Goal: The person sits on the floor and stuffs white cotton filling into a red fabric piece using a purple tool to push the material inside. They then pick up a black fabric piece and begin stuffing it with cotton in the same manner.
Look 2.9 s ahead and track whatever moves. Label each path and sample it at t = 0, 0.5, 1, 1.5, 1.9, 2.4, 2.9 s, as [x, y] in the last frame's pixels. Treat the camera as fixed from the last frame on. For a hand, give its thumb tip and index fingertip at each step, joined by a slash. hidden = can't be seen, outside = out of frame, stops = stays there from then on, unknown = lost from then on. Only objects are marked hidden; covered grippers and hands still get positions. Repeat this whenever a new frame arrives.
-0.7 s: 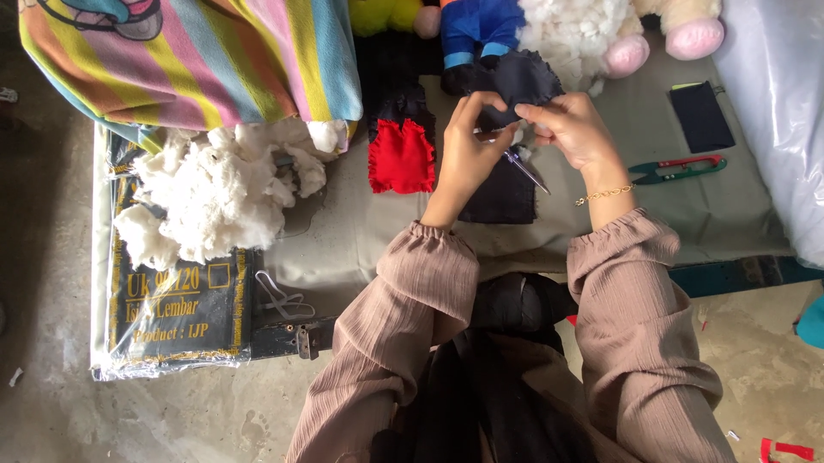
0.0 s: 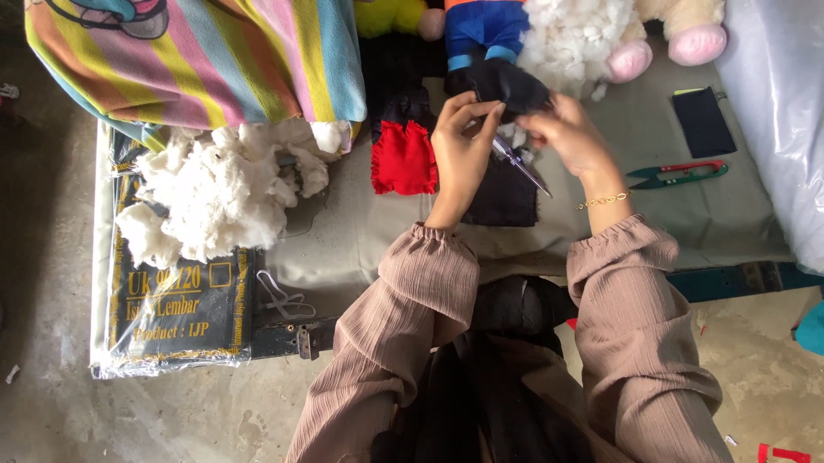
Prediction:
black fabric pouch: [502, 86] [488, 83] [496, 82] [485, 84] [491, 80] [490, 75] [505, 83]
small tuft of white cotton: [512, 132] [512, 110] [519, 113] [520, 118] [524, 118] [525, 110] hidden
left hand: [501, 110]/[497, 104] [499, 106]/[493, 97] [500, 107]/[497, 107] [502, 114]/[500, 109] [509, 116]/[508, 110] [507, 115]/[506, 109] [516, 122]/[516, 114]
right hand: [517, 119]/[526, 115] [508, 111]/[515, 100] [514, 104]/[527, 100] [517, 109]/[525, 105] [519, 103]/[532, 103] [516, 109]/[526, 93] [520, 113]/[525, 110]

